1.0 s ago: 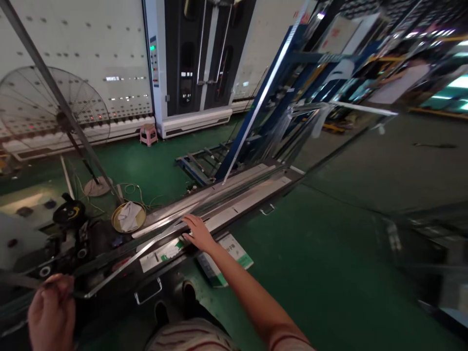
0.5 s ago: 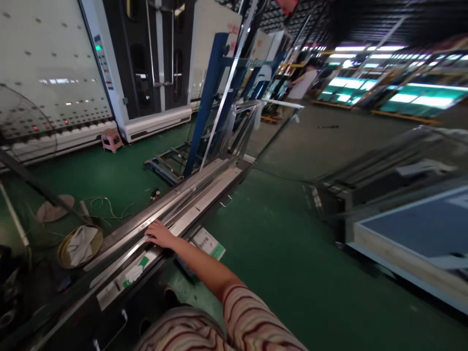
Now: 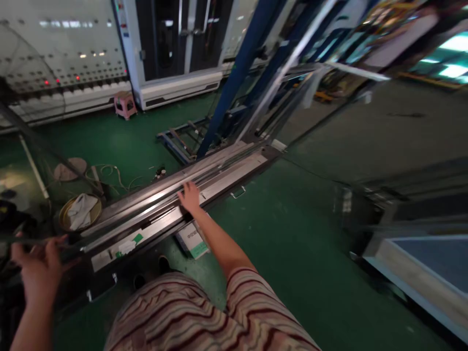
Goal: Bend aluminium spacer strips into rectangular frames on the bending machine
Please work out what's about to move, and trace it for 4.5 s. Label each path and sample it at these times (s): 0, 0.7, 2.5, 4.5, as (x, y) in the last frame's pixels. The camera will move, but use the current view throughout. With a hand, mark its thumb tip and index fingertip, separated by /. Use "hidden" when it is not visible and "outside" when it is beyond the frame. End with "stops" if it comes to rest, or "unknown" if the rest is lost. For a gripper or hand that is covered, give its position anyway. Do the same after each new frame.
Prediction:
rectangular aluminium spacer frame: (165, 205) (162, 205) outside (156, 203)
left hand: (62, 243)/(28, 236) (59, 235)/(42, 226) outside (76, 232)/(54, 224)
right hand: (180, 192)/(186, 183) (183, 191)/(189, 188) (24, 265)/(27, 269) unknown

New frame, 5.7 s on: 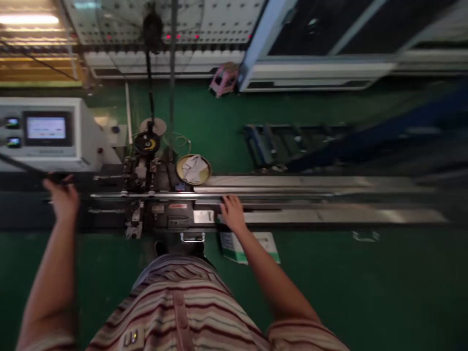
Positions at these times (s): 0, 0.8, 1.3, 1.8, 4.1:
rectangular aluminium spacer frame: (197, 196) (186, 200) (130, 212) (75, 218) (290, 199)
right hand: (222, 205)/(223, 197) (272, 182)/(266, 190) (195, 197)/(193, 201) (126, 199)/(125, 203) (308, 196)/(327, 198)

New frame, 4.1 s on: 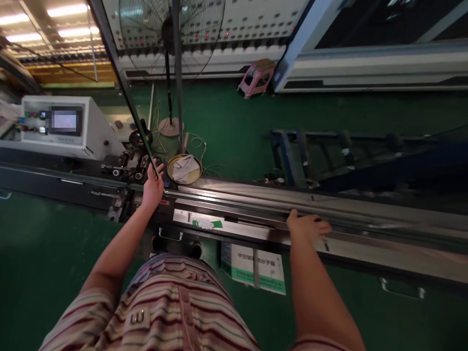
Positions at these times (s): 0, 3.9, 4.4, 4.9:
rectangular aluminium spacer frame: (256, 208) (282, 206) (196, 193) (145, 185)
left hand: (161, 178)/(153, 160) (184, 176)/(174, 157) (115, 167)/(107, 152) (60, 160)/(48, 148)
right hand: (296, 211)/(321, 218) (316, 209)/(362, 219) (239, 201)/(250, 204) (180, 194)/(190, 194)

